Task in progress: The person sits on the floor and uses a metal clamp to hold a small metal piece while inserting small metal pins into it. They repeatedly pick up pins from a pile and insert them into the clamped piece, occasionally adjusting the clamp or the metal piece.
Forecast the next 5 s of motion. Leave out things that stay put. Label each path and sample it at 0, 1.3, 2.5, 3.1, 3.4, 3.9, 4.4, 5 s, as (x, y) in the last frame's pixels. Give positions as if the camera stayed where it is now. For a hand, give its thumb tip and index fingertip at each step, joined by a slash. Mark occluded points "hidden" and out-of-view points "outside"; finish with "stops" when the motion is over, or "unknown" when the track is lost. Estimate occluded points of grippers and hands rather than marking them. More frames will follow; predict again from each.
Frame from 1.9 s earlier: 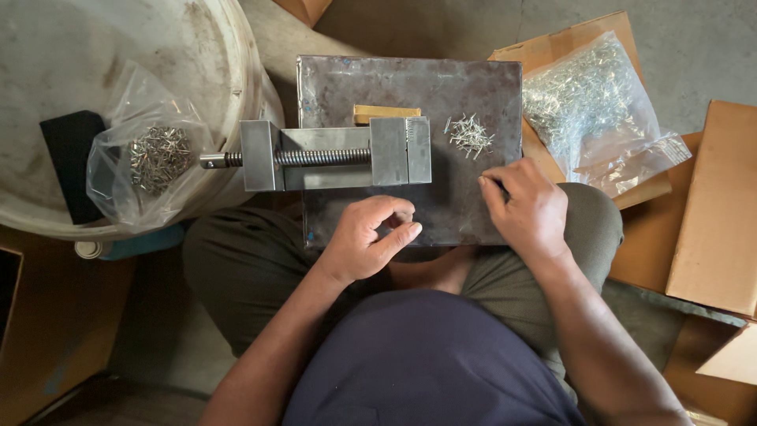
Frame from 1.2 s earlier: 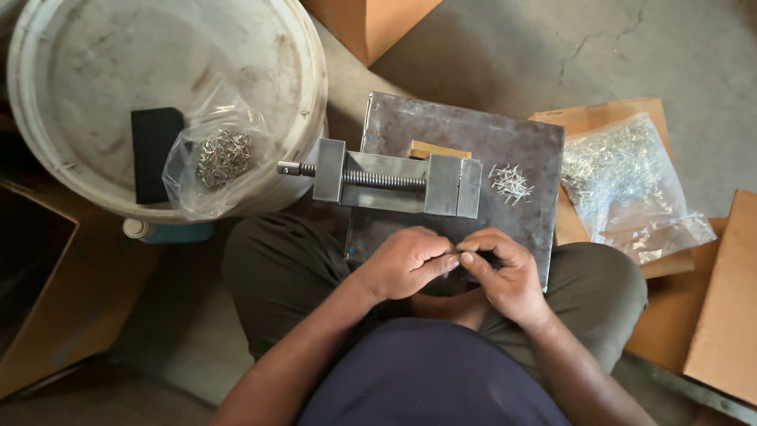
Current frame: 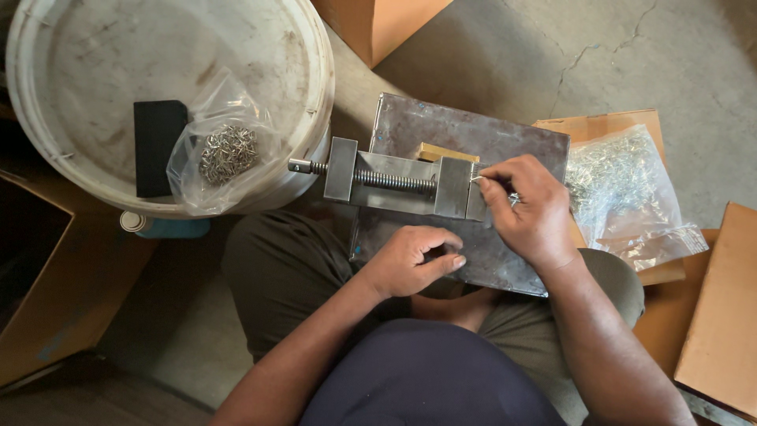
small metal pin: hidden hidden (502, 247) (460, 252) (476, 196) (474, 190) hidden hidden
right hand: (486, 181)/(489, 175) (525, 230)/(528, 223) (504, 249)/(508, 249) (467, 262)/(470, 254) (489, 203)/(491, 196) (483, 193)/(485, 187) (509, 193)/(507, 180) (531, 225)/(534, 217)

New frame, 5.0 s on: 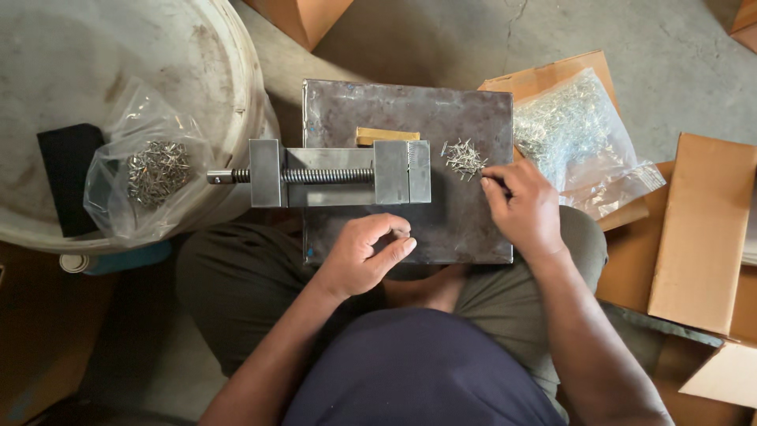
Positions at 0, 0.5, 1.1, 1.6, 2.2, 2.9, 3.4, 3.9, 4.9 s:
small metal pin: hidden hidden hidden (472, 204) (472, 204) (462, 215) (436, 210) (436, 210) (441, 199)
right hand: (487, 181)/(489, 173) (485, 205)/(487, 196) (477, 202)/(483, 198) (481, 204)/(488, 203) (479, 208)/(482, 197) (465, 216)/(471, 213) (474, 210)/(473, 201) (449, 219)/(451, 213) (442, 201)/(447, 194)

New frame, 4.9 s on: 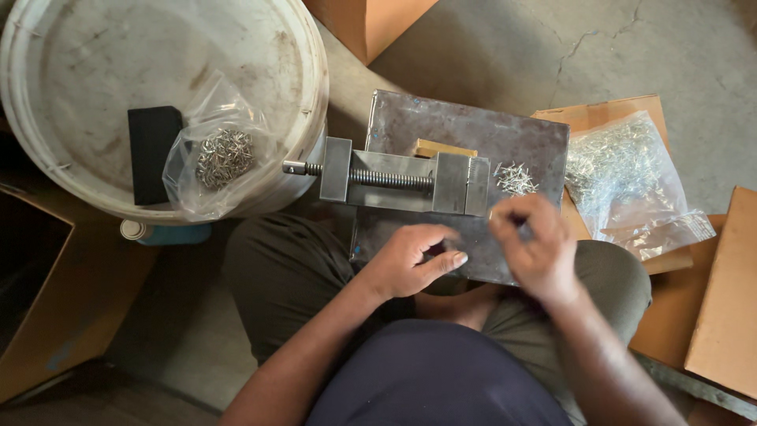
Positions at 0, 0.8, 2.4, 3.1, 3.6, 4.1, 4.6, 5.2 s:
small metal pin: (491, 215) (469, 183) hidden hidden hidden hidden hidden hidden
small metal pin: hidden hidden hidden (489, 238) (464, 254) (459, 252) (466, 250) (469, 188)
left hand: (461, 260)/(458, 245) (459, 263)/(459, 247) (456, 262)/(452, 249) (458, 265)/(458, 245) (463, 261)/(455, 255) (458, 260)/(447, 259) (455, 266)/(442, 268) (453, 261)/(449, 259)
right hand: (491, 218)/(498, 211) (491, 185)/(491, 175) (531, 204)/(533, 199) (507, 241)/(502, 244) (478, 253)/(473, 256) (469, 260)/(471, 249) (481, 252)/(479, 246) (478, 188)/(483, 183)

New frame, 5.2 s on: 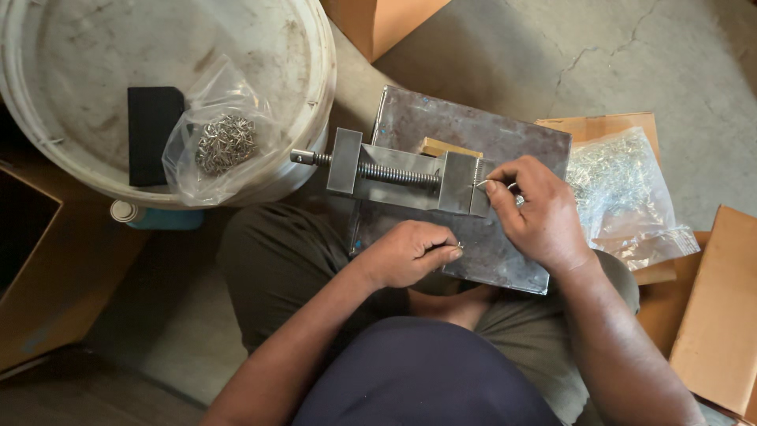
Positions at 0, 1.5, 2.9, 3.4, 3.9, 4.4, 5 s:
left hand: (458, 255)/(453, 253) (454, 253)/(448, 257) (459, 237)/(464, 230) (461, 241)/(460, 233) (458, 239)/(454, 244) (460, 244)/(450, 248) (457, 232)/(455, 238)
right hand: (490, 184)/(496, 179) (476, 247)/(474, 229) (469, 237)/(478, 232) (471, 242)/(478, 236) (472, 244)/(465, 237) (482, 238)/(476, 239) (468, 240)/(467, 234)

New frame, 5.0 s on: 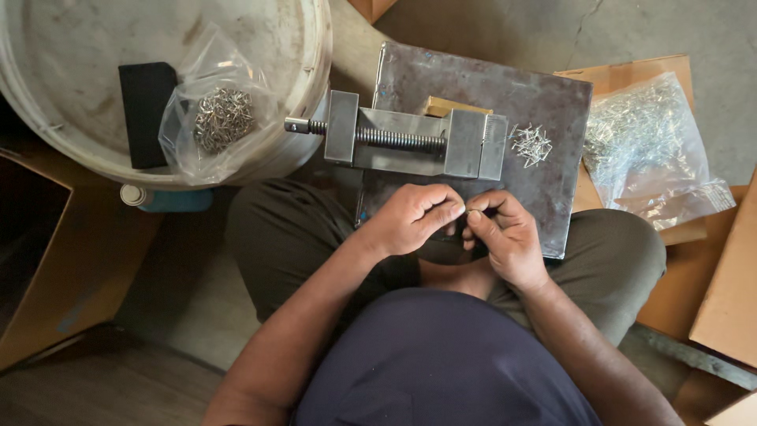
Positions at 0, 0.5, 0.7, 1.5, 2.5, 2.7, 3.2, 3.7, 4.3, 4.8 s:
small metal pin: (467, 211) (468, 213) (491, 196) (484, 147) (475, 161) (476, 159) hidden hidden hidden hidden
small metal pin: hidden hidden hidden hidden hidden hidden (456, 212) (479, 202) (482, 159) hidden
right hand: (474, 217)/(473, 211) (480, 216)/(477, 213) (506, 202)/(504, 196) (494, 148)/(499, 142) (486, 162)/(490, 157) (483, 163)/(488, 158) (465, 222)/(467, 207) (484, 204)/(490, 196) (494, 165)/(494, 158) (555, 161)/(557, 151)

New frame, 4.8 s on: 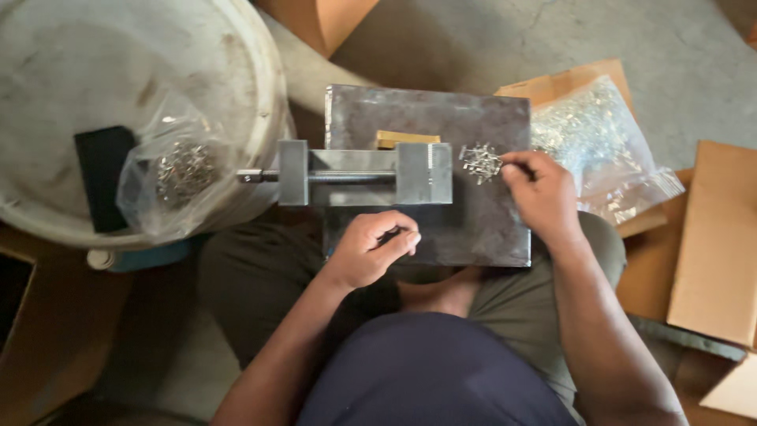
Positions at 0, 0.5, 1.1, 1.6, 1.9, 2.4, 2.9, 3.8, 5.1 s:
small metal pin: hidden hidden (457, 223) (447, 240) (444, 238) (429, 230) (420, 182) hidden hidden
left hand: (416, 237)/(415, 239) (425, 242)/(421, 242) (448, 249)/(446, 219) (446, 247)/(442, 241) (439, 241)/(436, 251) (420, 233)/(428, 244) (405, 229)/(408, 243) (401, 230)/(410, 243) (406, 230)/(409, 237)
right hand: (505, 167)/(506, 156) (497, 182)/(501, 177) (471, 229)/(465, 228) (462, 234)/(455, 241) (455, 236)/(447, 238) (435, 237)/(444, 230) (434, 186)/(440, 178) (415, 239)/(416, 226) (508, 157)/(509, 148)

